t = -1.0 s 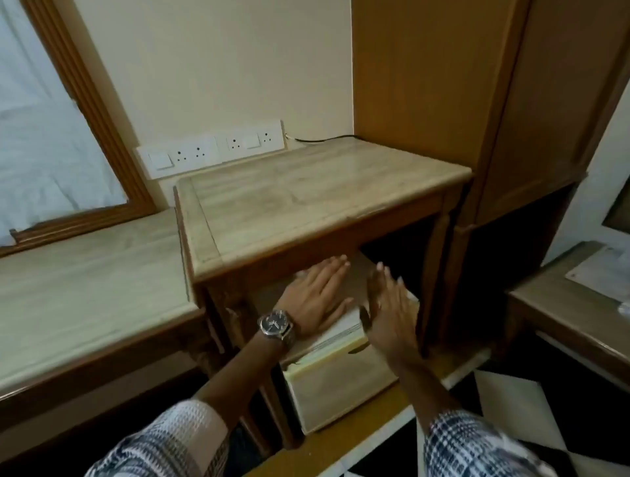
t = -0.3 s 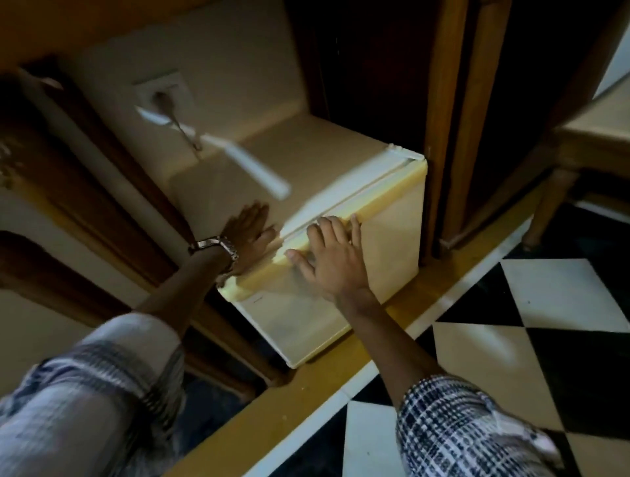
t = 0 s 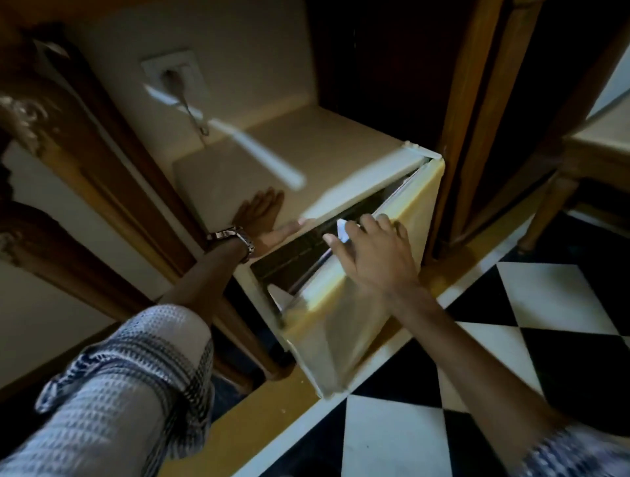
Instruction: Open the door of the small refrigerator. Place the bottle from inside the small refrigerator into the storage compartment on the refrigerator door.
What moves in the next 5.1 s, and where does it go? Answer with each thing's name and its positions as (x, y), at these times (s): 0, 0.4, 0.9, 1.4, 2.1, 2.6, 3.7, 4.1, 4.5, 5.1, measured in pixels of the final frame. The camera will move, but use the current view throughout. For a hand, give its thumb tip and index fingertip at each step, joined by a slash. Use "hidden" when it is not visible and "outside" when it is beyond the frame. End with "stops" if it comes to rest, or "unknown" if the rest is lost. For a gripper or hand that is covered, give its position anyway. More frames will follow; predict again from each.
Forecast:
cream mini-fridge door: (364, 285) (505, 303) (512, 302) stops
clear bottle with pink cap: hidden (435, 323) (442, 314) (432, 305) (403, 261) (402, 257) (410, 260) stops
clear bottle with pink cap: hidden (325, 256) (325, 256) (325, 256) (325, 256) (325, 256) (327, 265) (348, 288) (385, 287) (422, 275)
left hand: (304, 221)/(280, 193) (309, 229)/(287, 193) (305, 230)/(295, 194) stops
right hand: (334, 239)/(354, 237) (473, 238)/(516, 245) (445, 337)/(462, 341) (428, 326)/(446, 317) (396, 267)/(416, 244) (397, 262)/(413, 235) (337, 289)/(358, 286) (338, 284)/(362, 287) (359, 283)/(404, 275) (416, 287)/(447, 283)

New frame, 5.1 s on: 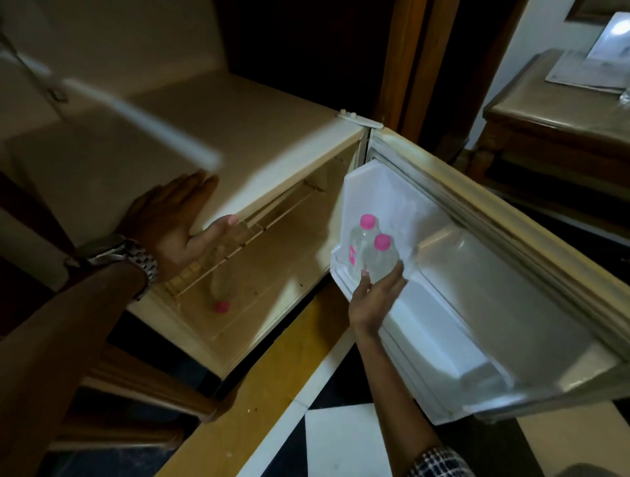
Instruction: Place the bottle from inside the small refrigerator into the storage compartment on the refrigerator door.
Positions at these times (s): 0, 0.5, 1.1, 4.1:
cream mini-fridge door: (472, 282) (472, 282) (472, 282) (523, 240)
clear bottle with pink cap: (378, 263) (393, 263) stops
clear bottle with pink cap: (222, 285) (221, 288) (252, 301) (449, 265)
right hand: (368, 276)/(400, 267) (223, 306)/(223, 298) (282, 312)/(289, 312) (447, 167)/(461, 158)

